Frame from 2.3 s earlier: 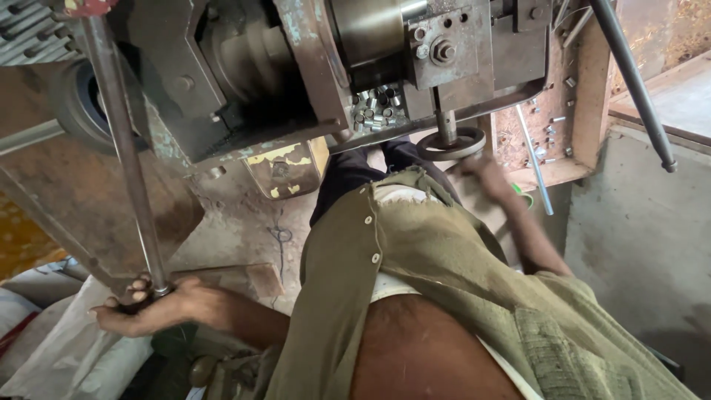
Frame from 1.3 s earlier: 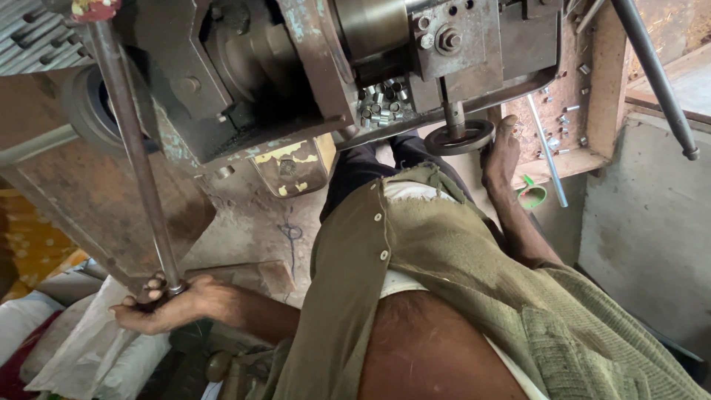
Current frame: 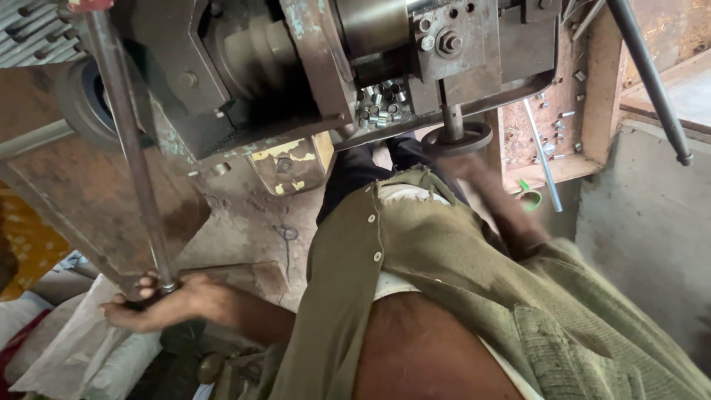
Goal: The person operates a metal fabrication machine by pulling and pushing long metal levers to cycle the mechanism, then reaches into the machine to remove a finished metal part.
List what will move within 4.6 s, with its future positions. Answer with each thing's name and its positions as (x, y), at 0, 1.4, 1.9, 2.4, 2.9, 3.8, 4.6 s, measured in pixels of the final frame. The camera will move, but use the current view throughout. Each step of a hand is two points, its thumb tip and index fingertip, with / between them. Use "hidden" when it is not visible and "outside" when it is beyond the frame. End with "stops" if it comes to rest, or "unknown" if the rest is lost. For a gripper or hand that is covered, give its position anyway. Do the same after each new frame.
long steel lever with red hub: (131, 148) (132, 154) (154, 155) (164, 152) (199, 139) (137, 152) (140, 157)
dark metal handwheel: (457, 139) (452, 142) (452, 140) (454, 143) (475, 148) (455, 141) (458, 141)
left hand: (122, 304)/(121, 300) (106, 313)/(108, 293) (177, 280)/(145, 306) (186, 275)/(155, 297) (182, 266)/(179, 265) (118, 318)/(119, 292) (112, 317)/(129, 299)
right hand: (429, 149)/(431, 143) (462, 148)/(459, 154) (450, 171)/(445, 167) (470, 150)/(470, 149) (445, 166)/(438, 153) (439, 168)/(435, 159) (433, 148)/(431, 141)

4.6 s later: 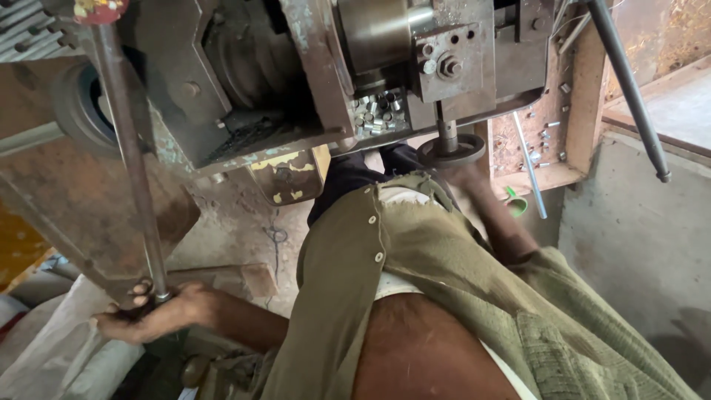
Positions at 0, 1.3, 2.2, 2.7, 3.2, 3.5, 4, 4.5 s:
left hand: (98, 323)/(115, 304) (96, 319)/(115, 303) (99, 319)/(114, 303) (98, 319)/(109, 302) (131, 328)/(112, 308) (101, 316)/(102, 296) stops
right hand: (427, 156)/(425, 150) (507, 148)/(466, 156) (510, 136)/(482, 166) (441, 153)/(437, 145) (451, 155)/(442, 144) (437, 162)/(433, 161) (475, 153)/(455, 158) (506, 135)/(481, 167)

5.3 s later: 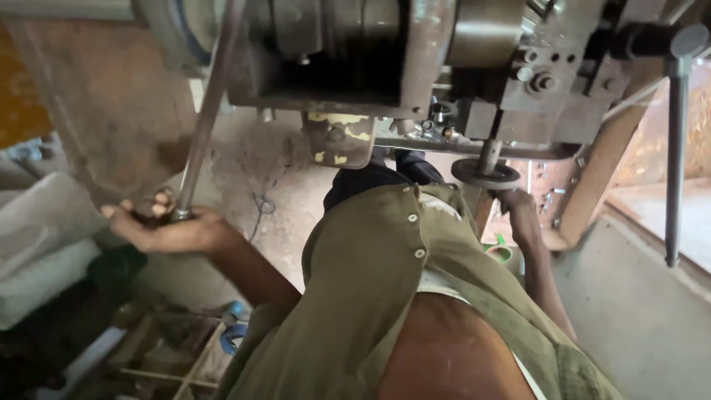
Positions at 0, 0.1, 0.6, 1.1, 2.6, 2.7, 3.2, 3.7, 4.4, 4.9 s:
long steel lever with red hub: (211, 98) (208, 103) (203, 100) (172, 83) (171, 80) (184, 83) (170, 76) (173, 75) stops
dark metal handwheel: (485, 173) (481, 170) (486, 171) (474, 169) stops
left hand: (107, 220)/(125, 206) (106, 224)/(127, 209) (98, 217)/(109, 196) (81, 238)/(88, 214) (106, 233)/(84, 220) (137, 222)/(95, 230) (75, 230)/(93, 215) (79, 227)/(92, 209) (83, 229)/(98, 213) (123, 227)/(102, 220)
right hand: (495, 188)/(483, 191) (478, 185)/(470, 180) (456, 174)/(455, 162) (468, 174)/(456, 188) (448, 182)/(442, 177) (454, 173)/(447, 167) (473, 177)/(470, 174) (529, 171)/(489, 167) (451, 174)/(443, 175) (448, 174)/(440, 175)

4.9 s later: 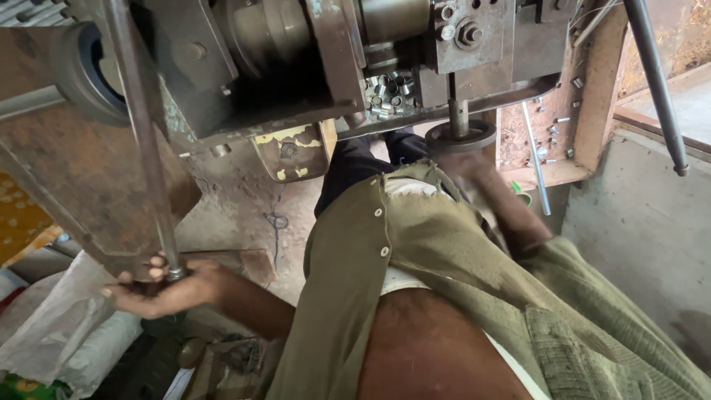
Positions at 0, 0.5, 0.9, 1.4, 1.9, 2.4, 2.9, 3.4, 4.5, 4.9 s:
left hand: (133, 285)/(115, 282) (94, 296)/(117, 279) (98, 295)/(109, 278) (101, 295)/(113, 278) (105, 300)/(95, 279) (156, 266)/(127, 289) (90, 297)/(107, 278) (95, 294)/(112, 276) (108, 296)/(116, 280) (95, 292)/(114, 277)
right hand: (439, 148)/(432, 150) (468, 151)/(459, 150) (489, 135)/(466, 152) (518, 119)/(483, 147) (437, 144)/(436, 127) (454, 141)/(448, 136) (458, 145)/(453, 141) (518, 125)/(478, 138) (436, 159)/(431, 161) (439, 158)/(437, 156)

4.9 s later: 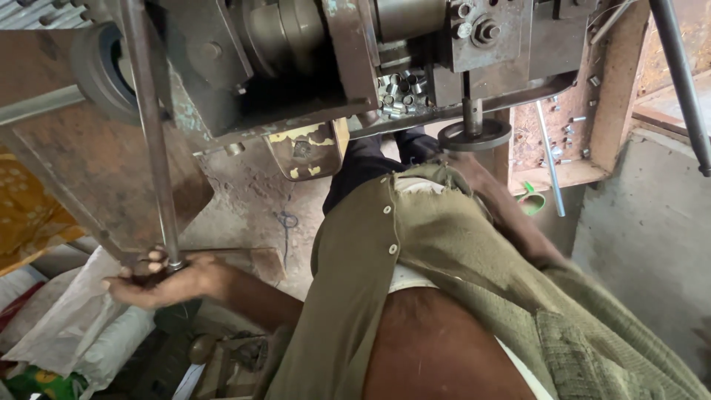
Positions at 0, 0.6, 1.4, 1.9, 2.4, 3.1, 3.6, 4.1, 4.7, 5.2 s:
right hand: (450, 154)/(447, 152) (507, 129)/(480, 137) (485, 134)/(471, 145) (463, 160)/(455, 166) (453, 153)/(447, 155) (530, 119)/(490, 136) (535, 116)/(503, 150) (491, 144)/(480, 147) (451, 150)/(444, 149) (492, 132)/(472, 135)

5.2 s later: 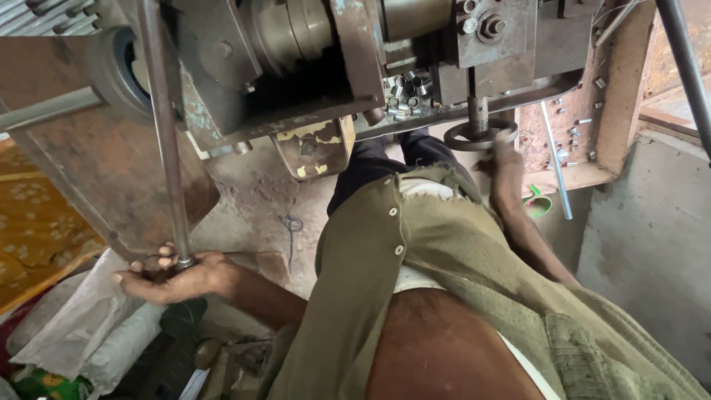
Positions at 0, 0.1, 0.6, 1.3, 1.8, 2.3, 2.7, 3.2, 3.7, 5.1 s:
left hand: (117, 283)/(135, 268) (119, 282)/(136, 268) (124, 282)/(138, 267) (128, 285)/(139, 266) (120, 276)/(138, 263) (122, 283)/(138, 265) (124, 280)/(137, 265) (124, 281)/(139, 265) (158, 267)/(133, 275) (121, 281)/(137, 265)
right hand: (500, 135)/(480, 139) (526, 125)/(494, 128) (540, 119)/(512, 153) (470, 159)/(462, 167) (471, 155)/(462, 161) (505, 133)/(483, 141) (538, 121)/(502, 128) (464, 143)/(463, 146) (455, 145)/(451, 148) (543, 121)/(509, 151)

